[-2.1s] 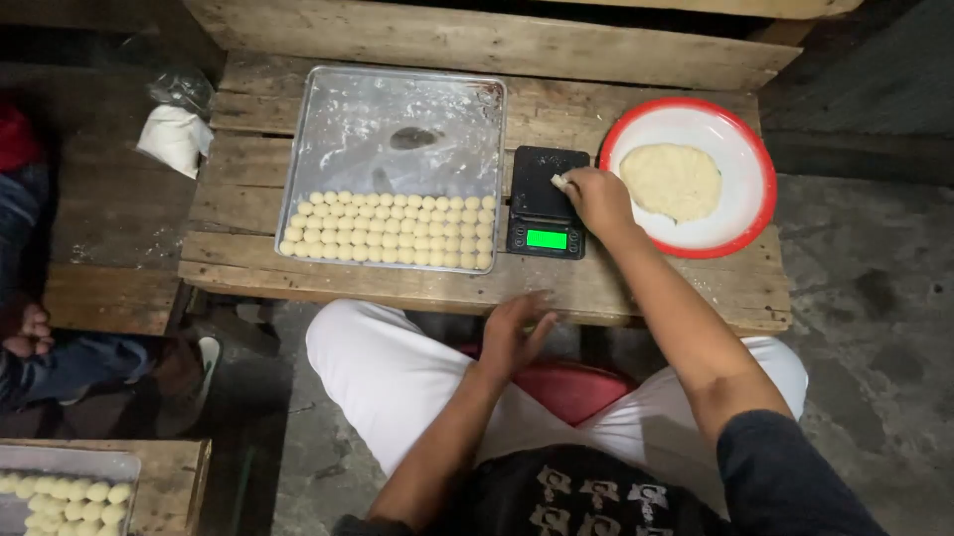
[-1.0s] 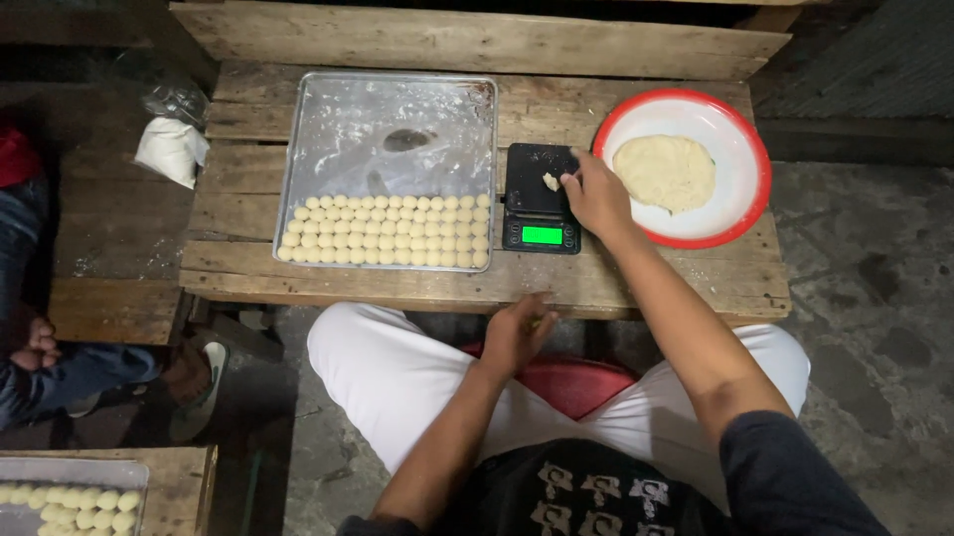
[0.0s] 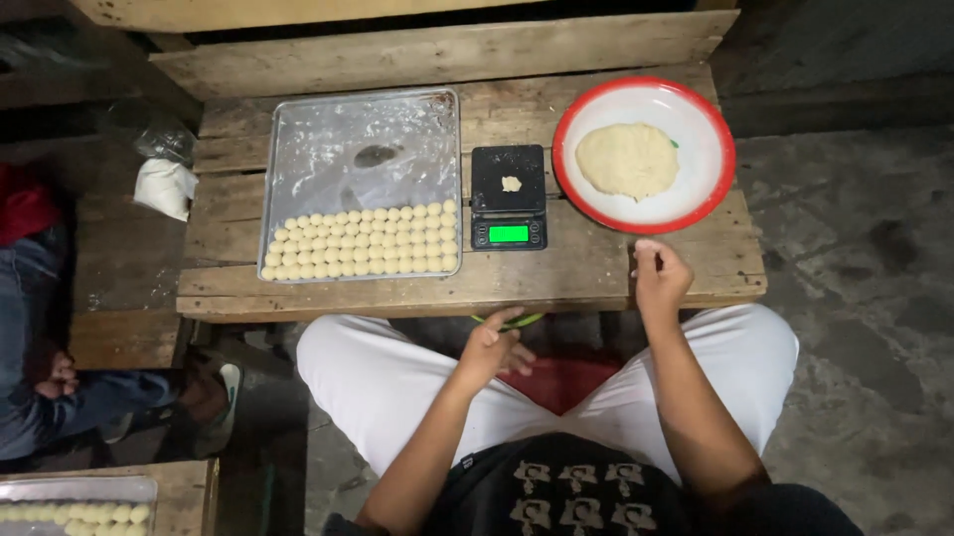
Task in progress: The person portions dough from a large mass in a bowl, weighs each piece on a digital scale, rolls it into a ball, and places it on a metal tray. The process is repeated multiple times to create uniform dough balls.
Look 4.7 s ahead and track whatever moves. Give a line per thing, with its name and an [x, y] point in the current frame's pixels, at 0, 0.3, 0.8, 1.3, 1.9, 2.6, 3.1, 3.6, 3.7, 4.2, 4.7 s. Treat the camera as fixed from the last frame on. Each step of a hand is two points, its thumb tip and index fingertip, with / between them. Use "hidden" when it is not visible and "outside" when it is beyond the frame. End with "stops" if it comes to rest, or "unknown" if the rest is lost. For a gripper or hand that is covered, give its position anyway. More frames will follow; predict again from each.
left hand: [516, 335]/[524, 309] [527, 339]/[537, 321] [517, 331]/[518, 309] [520, 329]/[522, 311] [513, 326]/[519, 311] [532, 361]/[532, 341] [523, 359]/[528, 345] [520, 350]/[526, 340] [522, 350]/[526, 342] [526, 350]/[532, 338] [518, 355]/[530, 343]
right hand: [643, 246]/[637, 247] [653, 210]/[663, 197] [643, 196]/[653, 200] [565, 178]/[559, 179] [532, 166]/[531, 167] [611, 261]/[625, 267] [606, 257]/[608, 260] [647, 191]/[649, 195] [650, 187]/[652, 184] [573, 168]/[578, 167] [512, 178]/[521, 176]

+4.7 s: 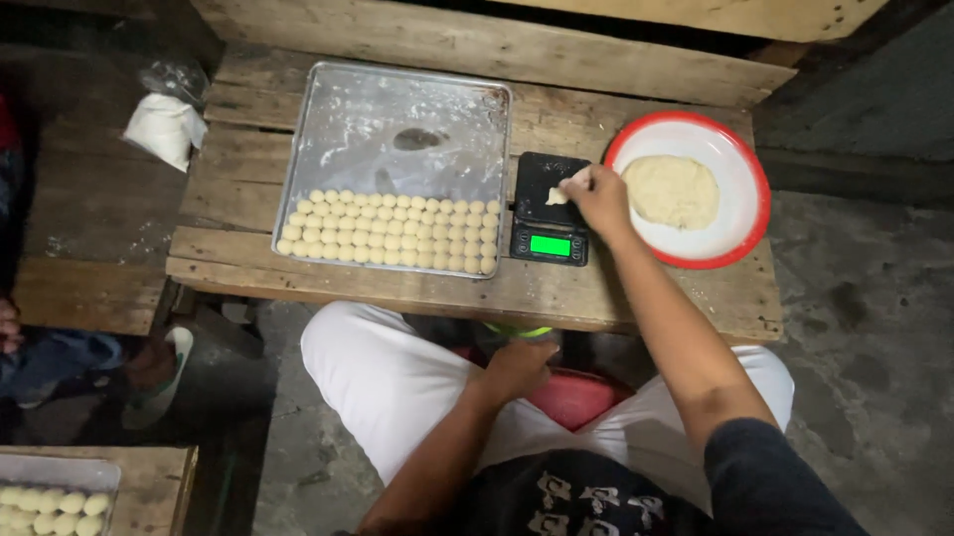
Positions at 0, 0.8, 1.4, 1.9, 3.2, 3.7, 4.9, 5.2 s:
left hand: [546, 367]/[556, 355] [547, 370]/[557, 355] [546, 369]/[556, 358] [547, 372]/[558, 355] [543, 365]/[546, 355] [544, 319]/[566, 321] [561, 347]/[609, 319] [566, 402]/[576, 328]
right hand: [566, 186]/[574, 186] [592, 165]/[588, 160] [598, 176]/[598, 168] [640, 209]/[645, 198] [569, 191]/[566, 185] [559, 359]/[550, 323] [601, 470]/[611, 358] [568, 411]/[600, 336]

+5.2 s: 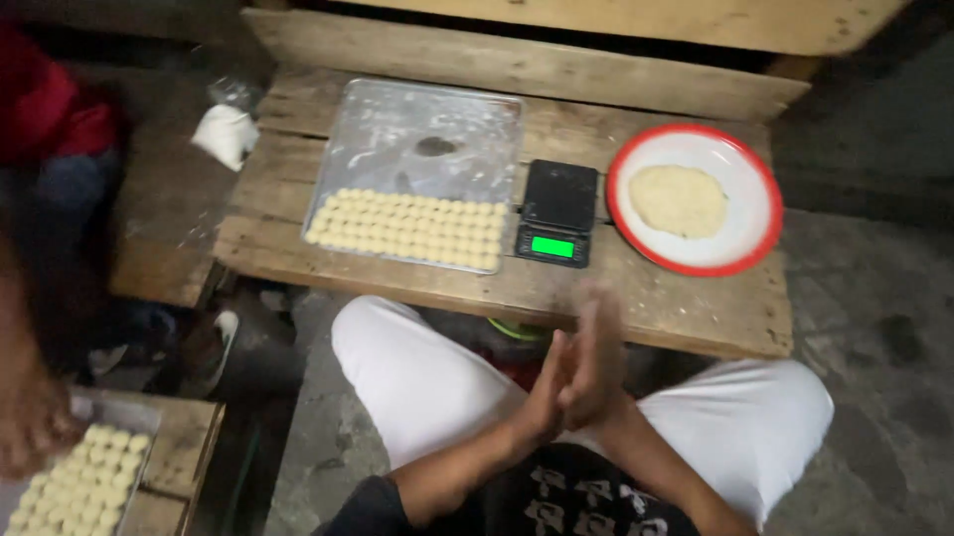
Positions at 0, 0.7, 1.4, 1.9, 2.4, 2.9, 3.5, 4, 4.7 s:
left hand: [552, 383]/[569, 318] [552, 329]/[589, 319] [542, 327]/[583, 306] [539, 409]/[550, 341] [571, 347]/[579, 334] [360, 235]/[356, 239] [327, 179]/[330, 185] [329, 192]/[321, 174] [464, 245]/[462, 239]
right hand: [546, 385]/[580, 316] [555, 411]/[585, 315] [551, 397]/[592, 307] [550, 398]/[575, 320] [567, 365]/[604, 287] [656, 324]/[682, 290] [621, 313]/[641, 281] [612, 313]/[629, 281] [662, 292]/[689, 269]

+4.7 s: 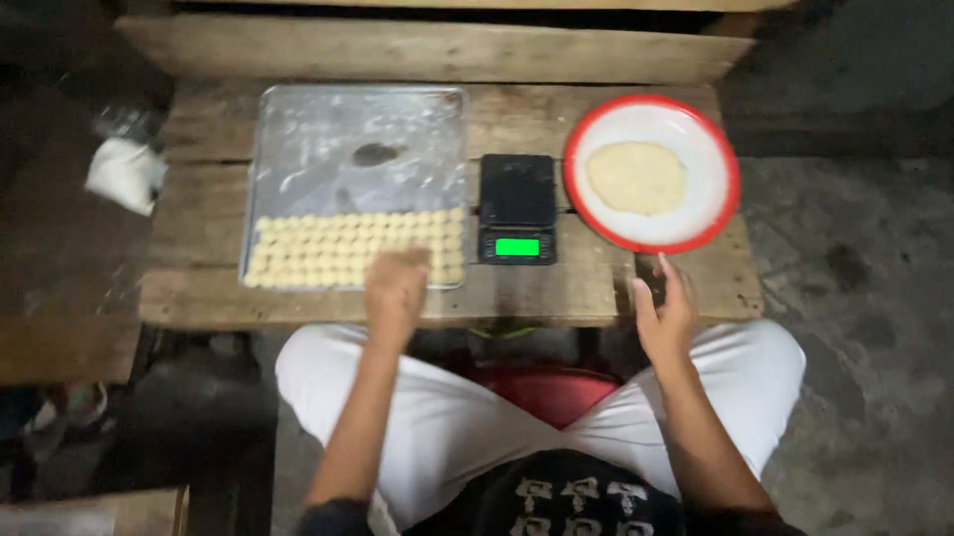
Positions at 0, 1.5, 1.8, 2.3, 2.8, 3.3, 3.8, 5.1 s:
small dough piece: hidden [631, 227] [633, 223] [546, 198] [517, 198] [526, 171] stops
red-rimmed white bowl: [651, 174] [651, 174] [651, 174] [651, 174] [651, 174] [651, 174] [638, 169] [725, 310]
large dough mass: [635, 177] [635, 177] [635, 177] [635, 177] [635, 177] [635, 177] [622, 173] [707, 320]
left hand: [426, 266]/[422, 258] [641, 305]/[641, 257] [639, 305]/[640, 257] [588, 392]/[594, 347] [564, 384]/[568, 349] [552, 385]/[549, 368] [560, 380]/[551, 359] [559, 373]/[554, 351]
right hand: [638, 281]/[662, 254] [636, 225]/[633, 219] [644, 223]/[642, 226] [545, 207]/[550, 178] [515, 200]/[518, 174] [645, 174]/[647, 160] [681, 225]/[685, 227] [785, 359]/[802, 367]

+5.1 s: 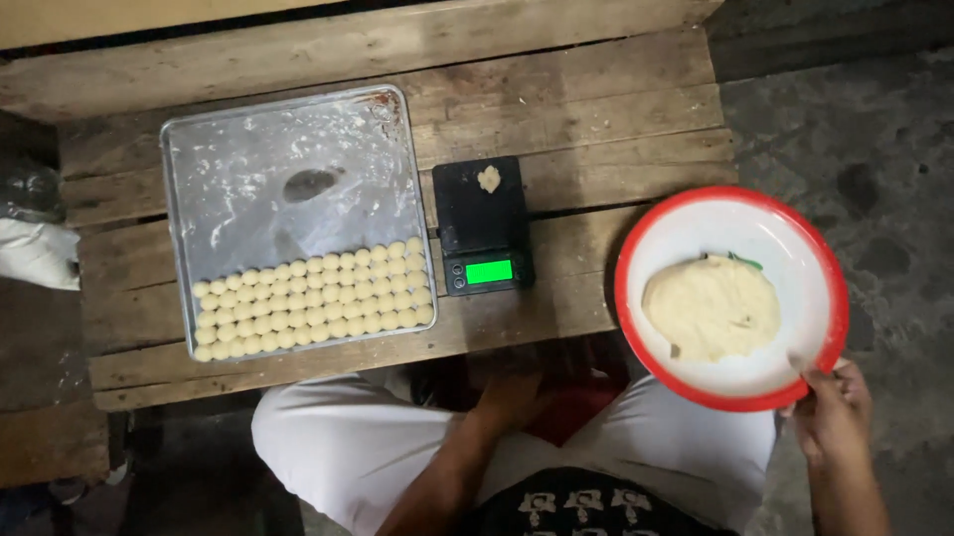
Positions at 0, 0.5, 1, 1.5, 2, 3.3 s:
red-rimmed white bowl: [730, 298] [675, 238] [628, 186] [635, 192] stops
large dough mass: [711, 308] [657, 247] [612, 197] [620, 200] stops
left hand: [554, 393]/[548, 365] [548, 397]/[543, 371] [584, 396]/[583, 369] [574, 390]/[581, 379] [576, 393]/[578, 378] [498, 470]/[553, 402]
right hand: [798, 359]/[817, 367] [734, 298]/[757, 307] [698, 242]/[699, 243] [597, 251]/[602, 233] [520, 206]/[526, 182] outside/[539, 407]

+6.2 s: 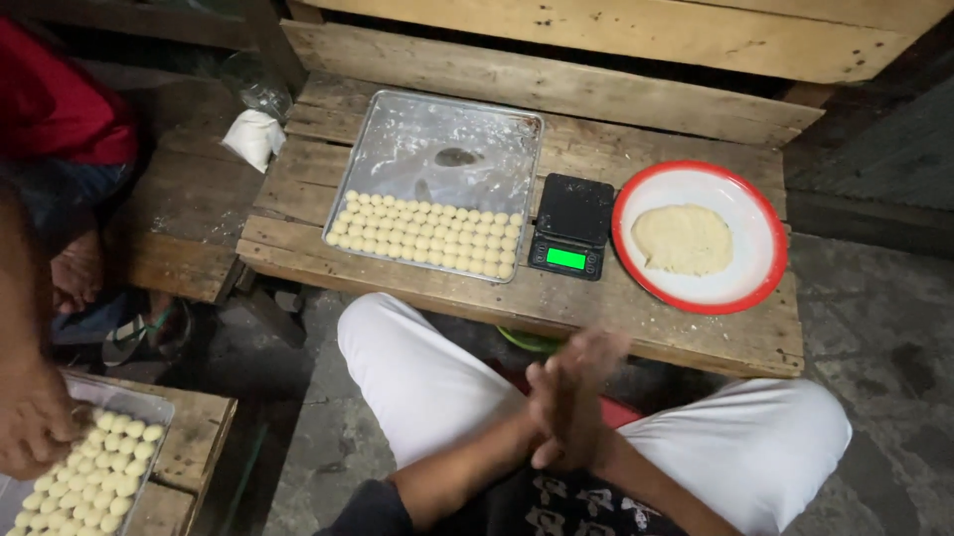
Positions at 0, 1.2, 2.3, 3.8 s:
left hand: [602, 322]/[547, 323] [345, 189]/[351, 203] [539, 221]/[530, 201] [650, 292]/[649, 293]
right hand: [541, 344]/[592, 317] [598, 369]/[599, 342] [615, 345]/[616, 330] [678, 262]/[670, 257]

